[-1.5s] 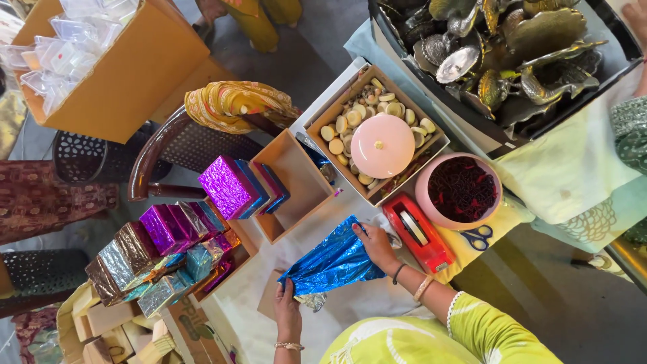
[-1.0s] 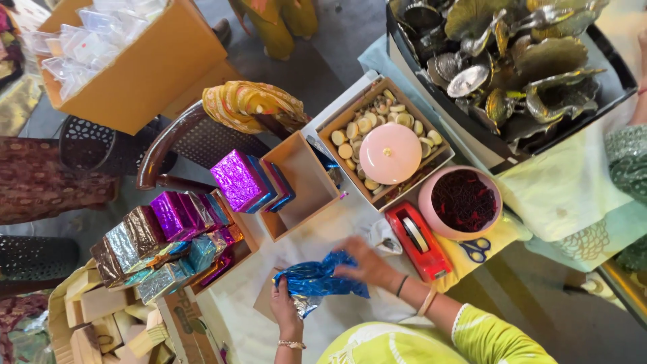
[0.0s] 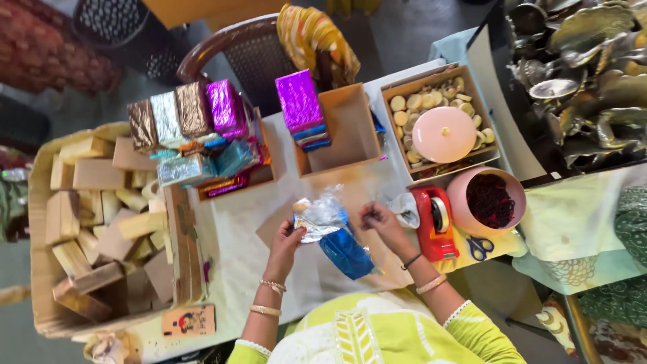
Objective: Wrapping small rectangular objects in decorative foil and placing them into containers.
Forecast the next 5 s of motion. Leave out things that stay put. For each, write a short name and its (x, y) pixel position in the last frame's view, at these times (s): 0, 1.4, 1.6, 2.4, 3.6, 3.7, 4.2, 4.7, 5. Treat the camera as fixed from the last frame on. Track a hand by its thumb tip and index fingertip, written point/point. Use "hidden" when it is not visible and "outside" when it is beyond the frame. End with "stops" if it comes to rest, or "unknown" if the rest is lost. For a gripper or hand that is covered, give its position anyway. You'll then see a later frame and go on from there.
blue and silver foil sheet: (334, 235) (308, 231) (312, 229) (298, 229) (305, 225) (305, 222) (328, 238) (332, 239) (318, 222)
left hand: (303, 228)/(304, 220) (312, 234)/(312, 223) (314, 233)/(311, 232) (295, 233)/(297, 230) (313, 242)/(311, 241) (306, 242)/(303, 241) (298, 263)/(296, 256) (333, 273)/(330, 254) (316, 248)/(300, 218)
right hand: (364, 219)/(362, 215) (325, 233)/(329, 231) (329, 230)/(332, 230) (321, 239)/(322, 219) (333, 234)/(331, 230) (342, 228)/(343, 226) (370, 215)/(369, 212) (346, 214)/(346, 203) (365, 209)/(355, 196)

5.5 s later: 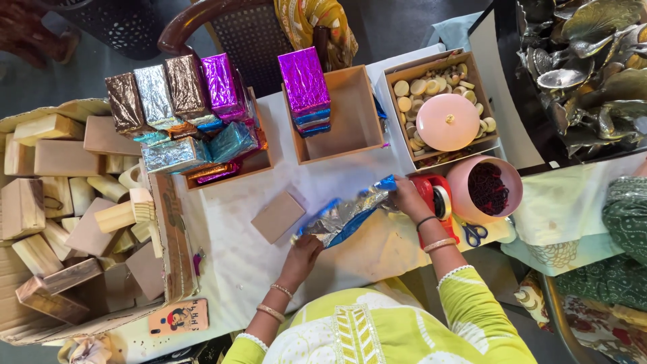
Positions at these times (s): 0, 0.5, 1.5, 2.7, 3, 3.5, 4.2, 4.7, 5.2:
blue and silver foil sheet: (346, 214) (358, 224) (330, 224) (338, 221) (338, 222) (330, 221) (337, 222) (332, 215) (328, 223)
left hand: (321, 249)/(319, 247) (305, 238)/(306, 244) (317, 239)/(315, 223) (343, 241)/(338, 215) (345, 240)/(337, 214) (343, 239)/(341, 219) (345, 238)/(334, 220) (343, 237)/(335, 209) (310, 252)/(312, 237)
right hand: (385, 195)/(382, 190) (417, 233)/(405, 221) (331, 167)/(333, 164) (369, 176)/(371, 171) (367, 175)/(371, 173) (357, 192)/(363, 181) (372, 222)/(363, 204) (350, 221)/(342, 207) (345, 213)/(353, 209)

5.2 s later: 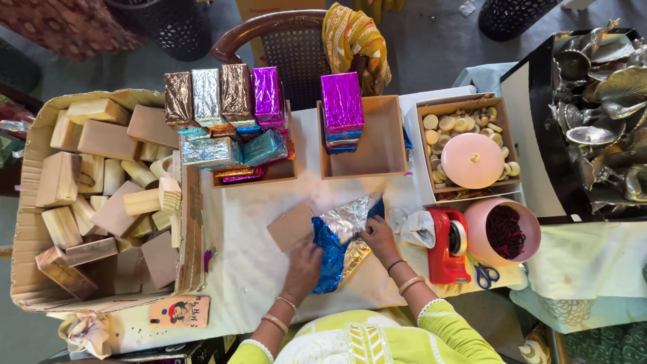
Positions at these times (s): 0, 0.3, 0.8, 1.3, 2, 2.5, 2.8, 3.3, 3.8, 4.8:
brown rectangular wooden block: (291, 226) (297, 222) (317, 234) (348, 227) (345, 224) (354, 221) (353, 227) (352, 222) (347, 228) (347, 228)
left hand: (320, 266)/(324, 252) (297, 244)/(287, 208) (319, 262)/(302, 218) (342, 247)/(337, 213) (341, 227)/(333, 210) (336, 229)/(344, 218) (345, 244)/(347, 220) (338, 237)/(349, 207) (313, 222)/(298, 206) (326, 215)/(328, 208)
right hand: (359, 233)/(369, 230) (353, 251)/(350, 212) (356, 251)/(344, 213) (364, 247)/(362, 233) (369, 252)/(375, 246) (367, 250)/(378, 245) (365, 248)/(376, 242) (366, 248)/(373, 243) (373, 243)/(381, 233) (359, 244)/(361, 226)

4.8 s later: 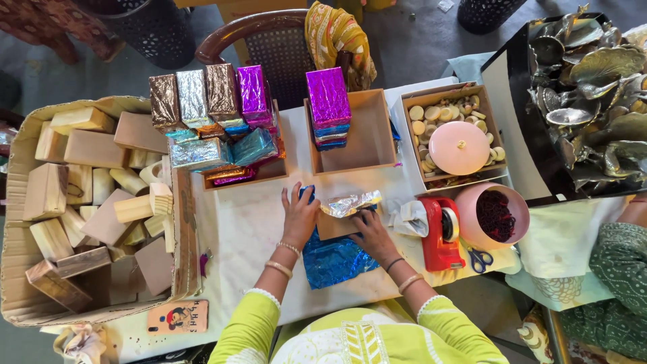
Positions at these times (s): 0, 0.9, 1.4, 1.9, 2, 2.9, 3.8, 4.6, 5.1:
left hand: (316, 211)/(318, 203) (320, 239)/(323, 236) (316, 243)/(321, 238) (325, 245)/(332, 231) (327, 243)/(337, 228) (322, 250)/(335, 230) (287, 206)/(283, 201) (328, 233)/(335, 223) (325, 235)/(333, 224)
right hand: (351, 237)/(351, 219) (350, 236)/(352, 221) (356, 236)/(345, 225) (356, 237)/(346, 226) (356, 237)/(348, 227) (341, 233)/(342, 220) (344, 232)/(342, 220) (374, 233)/(373, 227) (367, 273)/(351, 261)

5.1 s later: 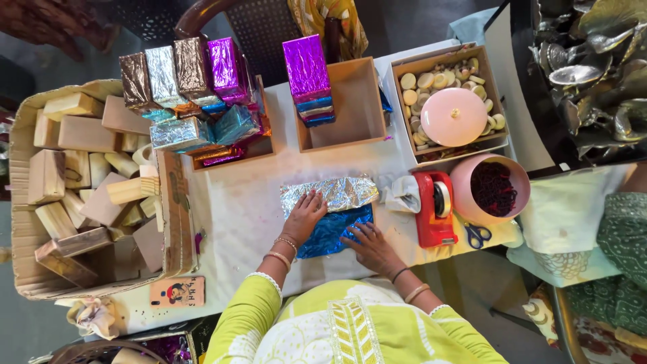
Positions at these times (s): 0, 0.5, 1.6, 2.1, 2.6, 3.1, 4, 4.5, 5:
blue and silver foil sheet: (331, 212) (331, 212) (328, 210) (329, 209) (328, 198) stops
left hand: (316, 212)/(324, 201) (318, 213)/(325, 202) (319, 213)/(325, 203) (319, 213)/(324, 202) (315, 217)/(322, 200) (313, 238)/(314, 217) (320, 215)/(330, 202) (328, 208)/(330, 191) (329, 206)/(330, 186)
right hand: (358, 249)/(341, 237) (351, 244)/(344, 235) (343, 233)/(339, 225) (349, 226)/(340, 215) (345, 206)/(343, 203) (343, 203)/(339, 194) (340, 193)/(343, 191) (356, 188)/(361, 185) (358, 177)/(363, 178)

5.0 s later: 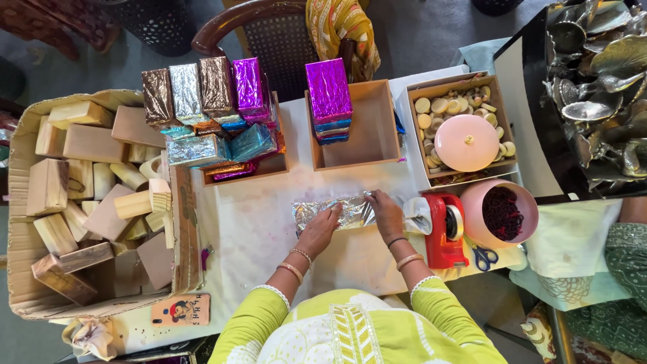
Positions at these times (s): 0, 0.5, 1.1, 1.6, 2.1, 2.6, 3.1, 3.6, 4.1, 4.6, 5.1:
left hand: (338, 225)/(340, 205) (339, 224)/(341, 205) (338, 223)/(340, 202) (338, 224)/(339, 203) (305, 216)/(289, 209) (294, 209)/(289, 207) (320, 202)/(323, 193) (329, 196)/(325, 194) (331, 203)/(329, 195) (336, 223)/(339, 207) (337, 223)/(341, 205)
right hand: (368, 197)/(373, 198) (388, 186)/(392, 187) (375, 220)/(381, 209) (341, 221)/(344, 212) (339, 222)/(341, 206) (338, 220)/(340, 206) (338, 221)/(340, 202) (338, 220)/(340, 200) (340, 220)/(341, 202) (344, 212)/(342, 202) (332, 195)/(334, 194)

